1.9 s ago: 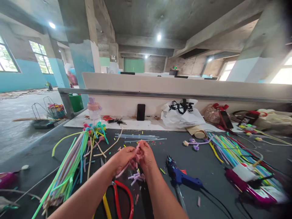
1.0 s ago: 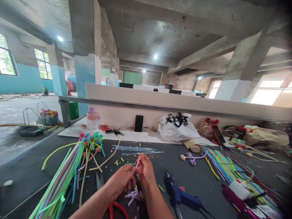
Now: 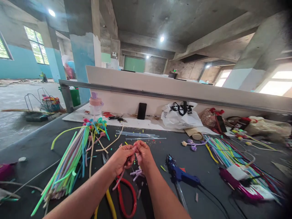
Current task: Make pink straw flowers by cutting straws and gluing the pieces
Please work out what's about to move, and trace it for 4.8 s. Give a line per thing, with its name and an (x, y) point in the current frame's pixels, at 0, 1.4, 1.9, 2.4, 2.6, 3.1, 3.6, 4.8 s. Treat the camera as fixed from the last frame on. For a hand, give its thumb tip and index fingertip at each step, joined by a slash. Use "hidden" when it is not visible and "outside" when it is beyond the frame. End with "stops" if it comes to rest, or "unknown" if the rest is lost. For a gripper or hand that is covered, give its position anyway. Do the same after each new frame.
long pink straw: (125, 168) hidden (124, 171) (153, 180) (152, 179) (152, 182) (144, 184) (141, 176)
blue hot glue gun: (177, 172) (177, 172) (174, 168) (168, 159) (165, 162) (162, 166) (190, 161) hidden
right hand: (135, 143)/(136, 146) (149, 162)/(140, 149) (183, 177)/(176, 164) (170, 163)/(171, 153) (165, 167)/(166, 156) (163, 174)/(161, 161) (180, 162)/(176, 159) unknown

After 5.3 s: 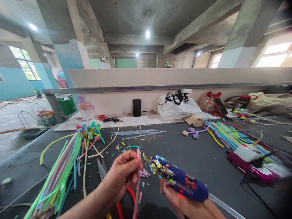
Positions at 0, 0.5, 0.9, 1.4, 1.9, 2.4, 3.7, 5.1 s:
long pink straw: (138, 182) (139, 184) (139, 184) (139, 185) (133, 180) (125, 170) (134, 183) (133, 191)
blue hot glue gun: (179, 178) (177, 178) (176, 178) (174, 178) (171, 159) (163, 157) stops
short lilac-pink straw piece: hidden hidden hidden hidden hidden hidden (145, 166) (150, 175)
left hand: (141, 158)/(139, 162) (141, 160)/(139, 163) (142, 161)/(139, 164) (142, 160)/(139, 164) (133, 151)/(133, 155) (126, 146)/(126, 148) (141, 161)/(140, 164) (149, 172)/(145, 176)
right hand: (160, 185)/(162, 188) (158, 186)/(165, 193) (156, 189)/(165, 191) (155, 191)/(163, 193) (166, 169)/(170, 164) (184, 162)/(175, 152) (144, 169)/(146, 166) (159, 170)/(153, 176)

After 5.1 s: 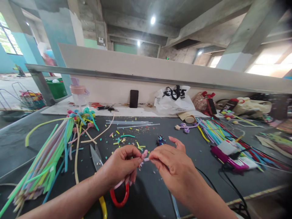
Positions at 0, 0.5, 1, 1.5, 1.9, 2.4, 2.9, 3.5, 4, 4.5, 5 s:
long pink straw: (128, 174) (130, 175) (131, 175) (133, 177) (133, 177) (133, 177) (139, 165) (143, 160) (143, 161) (144, 161) (138, 159)
short lilac-pink straw piece: (146, 160) (146, 160) (146, 160) (146, 161) (145, 160) (145, 160) (145, 159) (148, 156) (147, 158) (147, 159) (142, 148)
left hand: (145, 157)/(141, 162) (145, 160)/(141, 165) (146, 162)/(142, 167) (147, 165)/(142, 167) (146, 163)/(142, 166) (146, 161)/(142, 165) (145, 162)/(143, 165) (146, 159)/(143, 162) (146, 164)/(142, 164) (146, 161)/(142, 164) (146, 158)/(143, 158)
right hand: (155, 156)/(149, 161) (156, 158)/(148, 163) (155, 159)/(147, 162) (155, 159)/(148, 164) (153, 159)/(148, 163) (152, 159)/(147, 161) (151, 158)/(148, 159) (152, 156)/(148, 149) (151, 156)/(148, 157) (153, 159)/(149, 160) (153, 150)/(149, 146)

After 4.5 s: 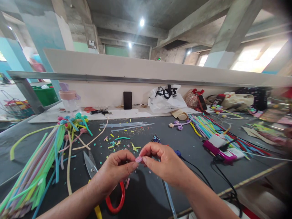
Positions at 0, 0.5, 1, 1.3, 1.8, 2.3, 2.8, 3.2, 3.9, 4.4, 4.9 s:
long pink straw: (136, 162) (131, 160) (121, 176) (115, 174) (116, 169) (118, 171) stops
blue hot glue gun: (157, 141) (157, 141) (157, 141) (157, 141) (160, 149) (161, 141) (149, 159) (149, 159) (150, 159) stops
short lilac-pink straw piece: (139, 160) (135, 149) (133, 145) (129, 141) stops
left hand: (139, 162)/(135, 166) (138, 159)/(135, 159) (131, 150)/(135, 156) (128, 147)/(126, 153) (125, 145)/(124, 149) (127, 147)/(126, 151) (127, 147)/(126, 149) (127, 148)/(126, 151) stops
right hand: (145, 159)/(141, 160) (145, 150)/(141, 146) (147, 149)/(143, 147) (166, 141)/(164, 144) (171, 155)/(163, 145) (157, 145)/(157, 142) (148, 162)/(156, 166) (146, 164)/(157, 166) stops

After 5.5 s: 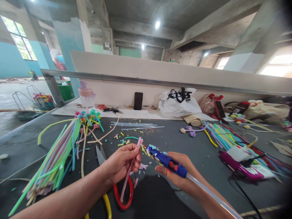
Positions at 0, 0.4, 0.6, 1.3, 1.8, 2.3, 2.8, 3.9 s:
long pink straw: (130, 170) (130, 170) (129, 169) (128, 167) (128, 166) (133, 171) (128, 175) (126, 179)
blue hot glue gun: (166, 161) (165, 161) (165, 160) (173, 155) stops
short lilac-pink straw piece: (141, 141) (141, 142) (141, 142) (138, 139) (138, 139) (143, 144) (149, 150) hidden
left hand: (139, 148)/(139, 153) (139, 148)/(140, 153) (139, 148)/(139, 154) (138, 147)/(136, 150) (137, 147)/(136, 151) (142, 151)/(142, 155) (145, 156)/(143, 160) (149, 160)/(146, 161)
right hand: (157, 167)/(169, 171) (156, 167)/(167, 170) (156, 167)/(169, 171) (183, 162)/(174, 153) (141, 168)/(135, 169) (145, 162)/(144, 165) (155, 153)/(155, 156) (157, 155)/(154, 160)

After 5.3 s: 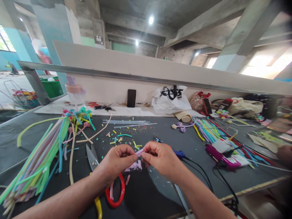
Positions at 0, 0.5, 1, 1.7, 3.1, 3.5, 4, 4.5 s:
long pink straw: (114, 181) (116, 177) (123, 170) (125, 184) (117, 175) stops
blue hot glue gun: (176, 154) (176, 154) (176, 154) (176, 154) (169, 148) (161, 158) stops
short lilac-pink straw piece: (141, 153) (142, 153) (139, 146) (144, 154) (138, 143) (137, 141) stops
left hand: (140, 155)/(134, 160) (139, 153)/(134, 158) (135, 150)/(135, 156) (140, 157)/(141, 163) (134, 148)/(133, 155) stops
right hand: (142, 155)/(141, 157) (145, 155)/(143, 148) (162, 145)/(158, 141) (147, 152)/(146, 153) (161, 154)/(161, 151) (154, 162)/(164, 166) stops

